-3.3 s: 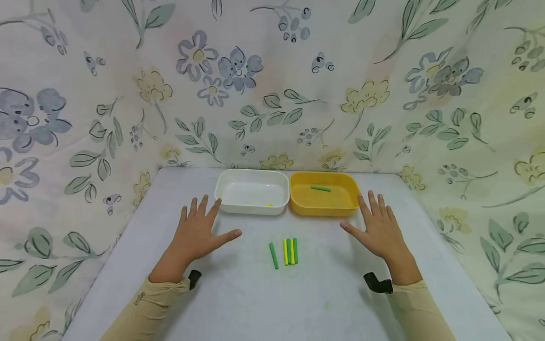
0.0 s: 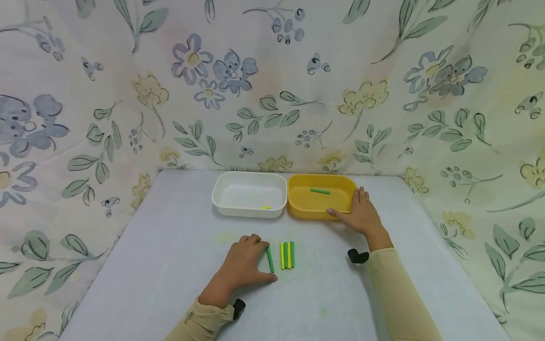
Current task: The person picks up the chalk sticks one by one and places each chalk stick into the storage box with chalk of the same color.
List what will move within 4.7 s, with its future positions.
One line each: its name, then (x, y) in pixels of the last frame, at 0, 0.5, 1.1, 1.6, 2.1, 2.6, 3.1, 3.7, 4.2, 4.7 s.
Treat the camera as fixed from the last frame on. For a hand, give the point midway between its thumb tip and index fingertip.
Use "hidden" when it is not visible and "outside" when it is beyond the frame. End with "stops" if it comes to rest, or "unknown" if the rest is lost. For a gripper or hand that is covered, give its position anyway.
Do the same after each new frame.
green chalk stick: (270, 260) (269, 256) (279, 247) (287, 227) (297, 212) (301, 199) (305, 198) (308, 205) stops
left hand: (272, 262) (271, 260) (279, 249) (289, 228) (298, 213) (302, 201) (304, 199) (305, 199) (304, 203) (300, 224)

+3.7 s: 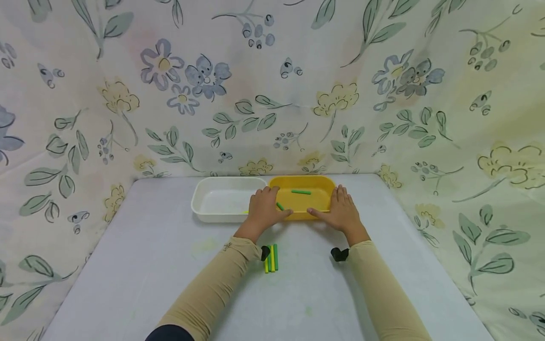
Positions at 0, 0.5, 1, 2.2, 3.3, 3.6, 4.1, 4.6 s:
green chalk stick: (276, 257) (276, 257) (276, 257) (276, 255) (275, 250) (277, 241) (281, 225) (285, 209)
left hand: (285, 200) (284, 204) (280, 225) (279, 258) (279, 252) (279, 243) (285, 226) (288, 211)

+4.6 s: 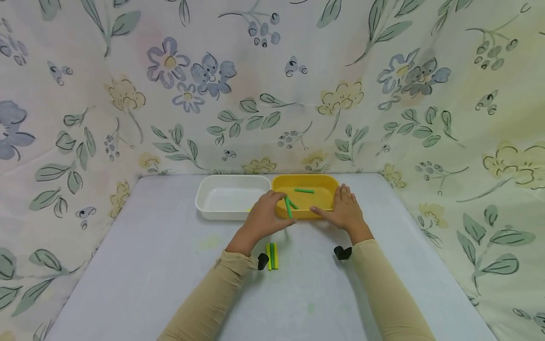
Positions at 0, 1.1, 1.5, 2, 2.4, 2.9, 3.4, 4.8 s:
green chalk stick: (272, 256) (272, 256) (272, 256) (272, 256) (272, 256) (272, 256) (272, 256) (277, 242)
left hand: (292, 209) (288, 199) (286, 204) (281, 226) (275, 238) (276, 248) (273, 255) (281, 246)

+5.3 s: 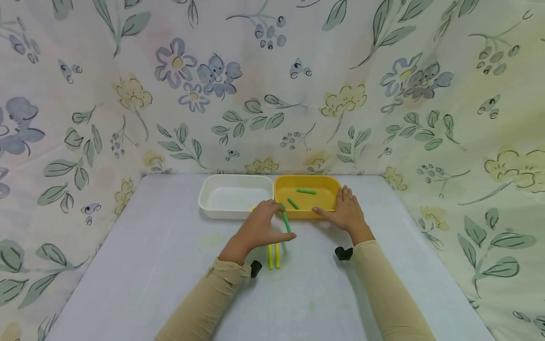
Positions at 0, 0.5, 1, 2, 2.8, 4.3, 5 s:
green chalk stick: (286, 222) (285, 202) (288, 203) (283, 207) hidden hidden hidden
left hand: (290, 225) (288, 205) (290, 204) (285, 202) (254, 202) (214, 195) unknown

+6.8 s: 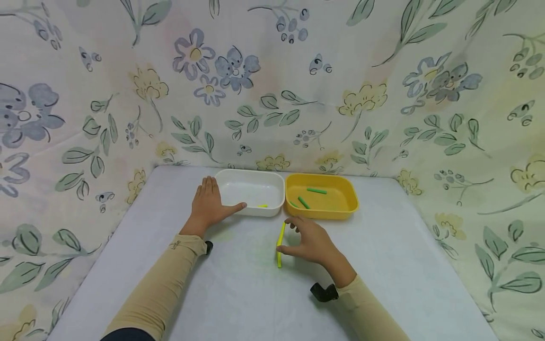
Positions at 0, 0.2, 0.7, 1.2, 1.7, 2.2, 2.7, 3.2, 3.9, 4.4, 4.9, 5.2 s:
yellow chalk stick: (281, 234) (279, 228) (280, 200) (277, 197) (268, 202) stops
yellow chalk stick: (279, 258) (279, 258) (279, 258) (279, 258) (279, 258) (279, 258) (279, 258) (279, 258) (278, 254) (277, 253) (275, 238) (277, 223)
right hand: (280, 238) (277, 231) (278, 202) (276, 194) (283, 194) (279, 219) (281, 245) (280, 257) (276, 257) (276, 257) (273, 239) (275, 224)

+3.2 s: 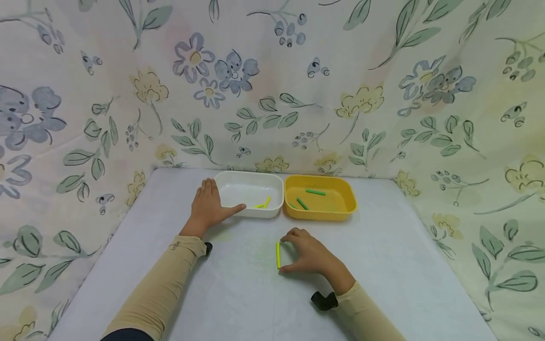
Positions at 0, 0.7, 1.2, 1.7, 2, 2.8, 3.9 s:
yellow chalk stick: (278, 255) (277, 255) (277, 254) (274, 238) (277, 223) (277, 199) (269, 204)
right hand: (279, 258) (276, 258) (275, 258) (272, 239) (274, 225) (275, 199) (283, 202)

